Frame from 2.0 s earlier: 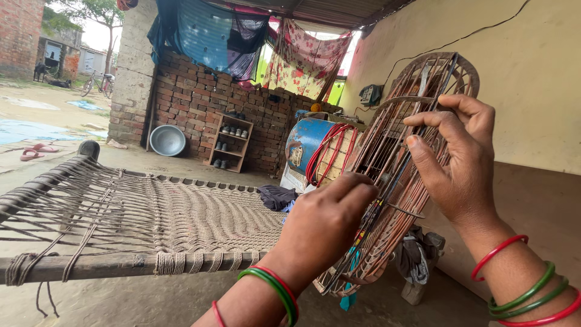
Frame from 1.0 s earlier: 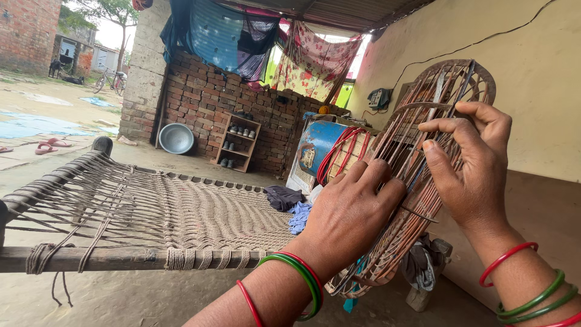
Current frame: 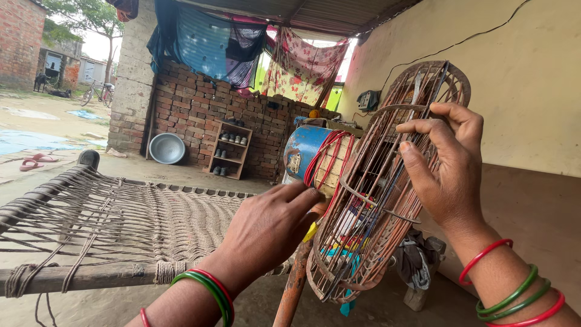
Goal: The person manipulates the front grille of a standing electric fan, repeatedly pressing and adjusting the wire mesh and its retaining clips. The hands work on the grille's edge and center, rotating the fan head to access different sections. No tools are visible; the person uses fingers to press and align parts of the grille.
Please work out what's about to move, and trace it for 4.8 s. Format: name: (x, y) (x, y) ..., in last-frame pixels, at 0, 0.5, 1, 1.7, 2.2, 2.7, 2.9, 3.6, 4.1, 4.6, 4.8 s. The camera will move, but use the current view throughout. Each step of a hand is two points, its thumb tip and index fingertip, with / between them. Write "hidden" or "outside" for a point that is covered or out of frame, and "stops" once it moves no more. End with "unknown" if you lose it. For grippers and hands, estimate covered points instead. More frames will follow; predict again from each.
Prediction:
rusty pedestal fan with wire grille: (377, 174) (383, 173) (377, 176) (382, 169) (387, 168) (377, 168) (384, 167) (377, 173) (380, 174) (380, 170) (379, 170)
left hand: (320, 217)/(318, 202) (374, 195)/(371, 160) (381, 206)/(393, 175) (388, 204)/(402, 174) (390, 205)/(404, 177) (365, 162)/(365, 145) (379, 159)/(383, 147) (362, 179)/(387, 148) (372, 176)/(386, 147) (389, 180)/(369, 147) (385, 183)/(375, 157)
right hand: (405, 148)/(404, 130) (415, 146)/(408, 128) (404, 224)/(400, 219) (407, 223)/(404, 221) (460, 158)/(459, 144) (413, 124)/(405, 108) (408, 139)/(408, 110) (395, 161)/(411, 120) (394, 160)/(396, 130) (391, 172)/(391, 145) (390, 168)/(391, 143)

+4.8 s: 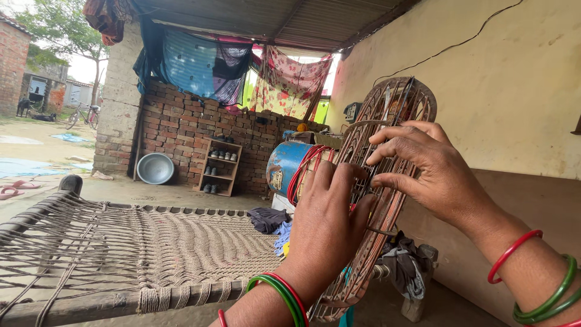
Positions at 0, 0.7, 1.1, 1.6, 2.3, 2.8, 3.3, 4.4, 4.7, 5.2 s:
rusty pedestal fan with wire grille: (363, 186) (365, 186) (367, 184) (360, 190) (361, 188) (359, 197) (345, 199) (330, 213) stops
left hand: (370, 200)/(358, 174) (370, 206)/(368, 161) (366, 186)/(367, 163) (368, 159)/(364, 154) (322, 210)/(323, 192) (301, 314)/(311, 299) (310, 325)/(321, 301) (332, 311)/(322, 299) (330, 311)/(323, 302) (328, 308)/(320, 299)
right hand: (375, 183)/(374, 159) (374, 178)/(386, 135) (372, 176)/(385, 132) (370, 181)/(378, 134) (401, 214)/(419, 183) outside/(345, 315) outside/(351, 313) (364, 322)/(337, 293) (376, 315)/(348, 298) (391, 304)/(355, 303)

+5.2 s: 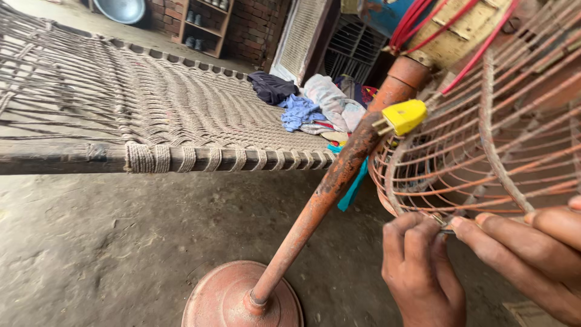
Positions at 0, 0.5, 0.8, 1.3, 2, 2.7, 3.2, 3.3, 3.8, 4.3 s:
rusty pedestal fan with wire grille: (477, 91) (472, 83) (474, 82) (476, 81) (479, 75) (472, 76) (470, 73) (470, 72) (472, 71) (466, 70)
left hand: (437, 231)/(434, 219) (424, 254)/(442, 218) (415, 253)/(428, 225) (416, 248)/(441, 221) (431, 250)/(443, 215) (420, 262)/(434, 217) (425, 269)/(437, 217) (422, 269)/(425, 220) (413, 266)/(424, 215) (424, 266)/(433, 216)
right hand: (533, 238)/(473, 228) (510, 217)/(470, 217) (511, 223)/(470, 219) (522, 225)/(468, 220) (520, 235)/(466, 216) (517, 236)/(462, 214) (509, 233)/(460, 213) (511, 233)/(460, 212) (499, 235)/(462, 209) (502, 226)/(460, 212)

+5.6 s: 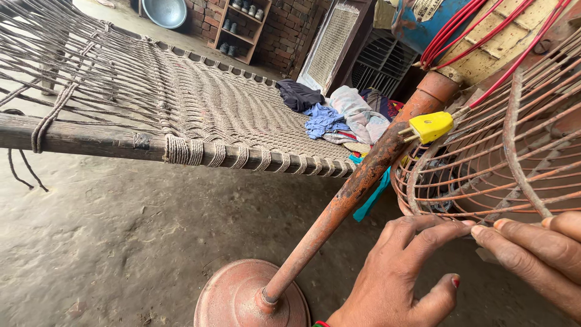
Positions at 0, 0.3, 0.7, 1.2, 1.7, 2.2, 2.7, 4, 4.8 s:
rusty pedestal fan with wire grille: (497, 98) (497, 96) (495, 93) (489, 92) (487, 94) (498, 91) outside outside outside
left hand: (453, 288)/(459, 234) (446, 283)/(452, 236) (436, 250)/(436, 218) (448, 239)/(439, 226) (452, 242)/(458, 230) (454, 244)/(456, 237) (425, 240)/(417, 200) outside outside
right hand: (513, 257)/(478, 234) (523, 255)/(476, 233) (518, 253)/(476, 230) (513, 250)/(479, 232) (527, 243)/(481, 232) (509, 246)/(477, 233) (470, 264)/(452, 228) outside outside

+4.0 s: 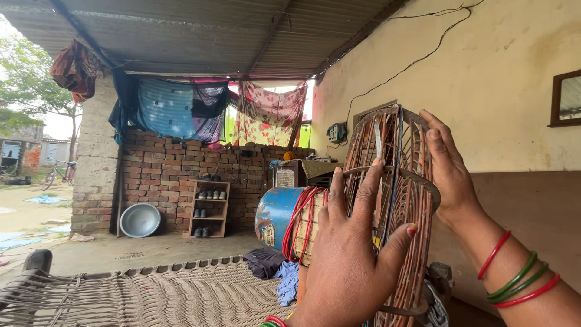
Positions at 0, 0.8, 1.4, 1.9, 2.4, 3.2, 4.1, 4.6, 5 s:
rusty pedestal fan with wire grille: (377, 223) (359, 217) (354, 251) (399, 247) (354, 243) (371, 229) (366, 227) (362, 233) (370, 239)
left hand: (412, 230)/(372, 159) (386, 226)/(361, 161) (386, 241)/(362, 172) (361, 239)/(356, 186) (276, 255)/(261, 207) outside outside outside outside
right hand: (437, 130)/(418, 114) (411, 197)/(400, 186) (418, 220)/(408, 201) (405, 307)/(393, 297) (421, 289)/(419, 259) (308, 308)/(367, 215) outside/(360, 300) outside outside

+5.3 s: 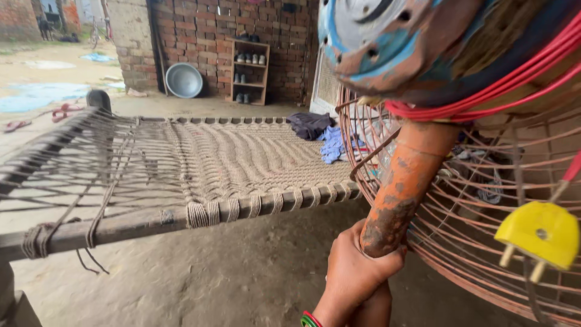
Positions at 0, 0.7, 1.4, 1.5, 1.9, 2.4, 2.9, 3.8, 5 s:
rusty pedestal fan with wire grille: (454, 109) (424, 151) (432, 174) (433, 173) (429, 177) (431, 208) (434, 208) (437, 189) (436, 188)
left hand: (403, 252)/(395, 232) (489, 250)/(438, 225) (350, 199)/(346, 183) (355, 199)/(354, 178) (366, 191)/(368, 186) (362, 189)/(364, 190) (356, 190)/(358, 190) (362, 191)/(361, 189) (364, 203)/(362, 194)
right hand: (353, 304)/(369, 272) (368, 294)/(368, 268) (437, 270)/(467, 234) (428, 283)/(445, 241) (362, 243)/(380, 197) (357, 238)/(372, 195) (353, 234)/(370, 198) (355, 240)/(373, 197) (343, 268)/(364, 211)

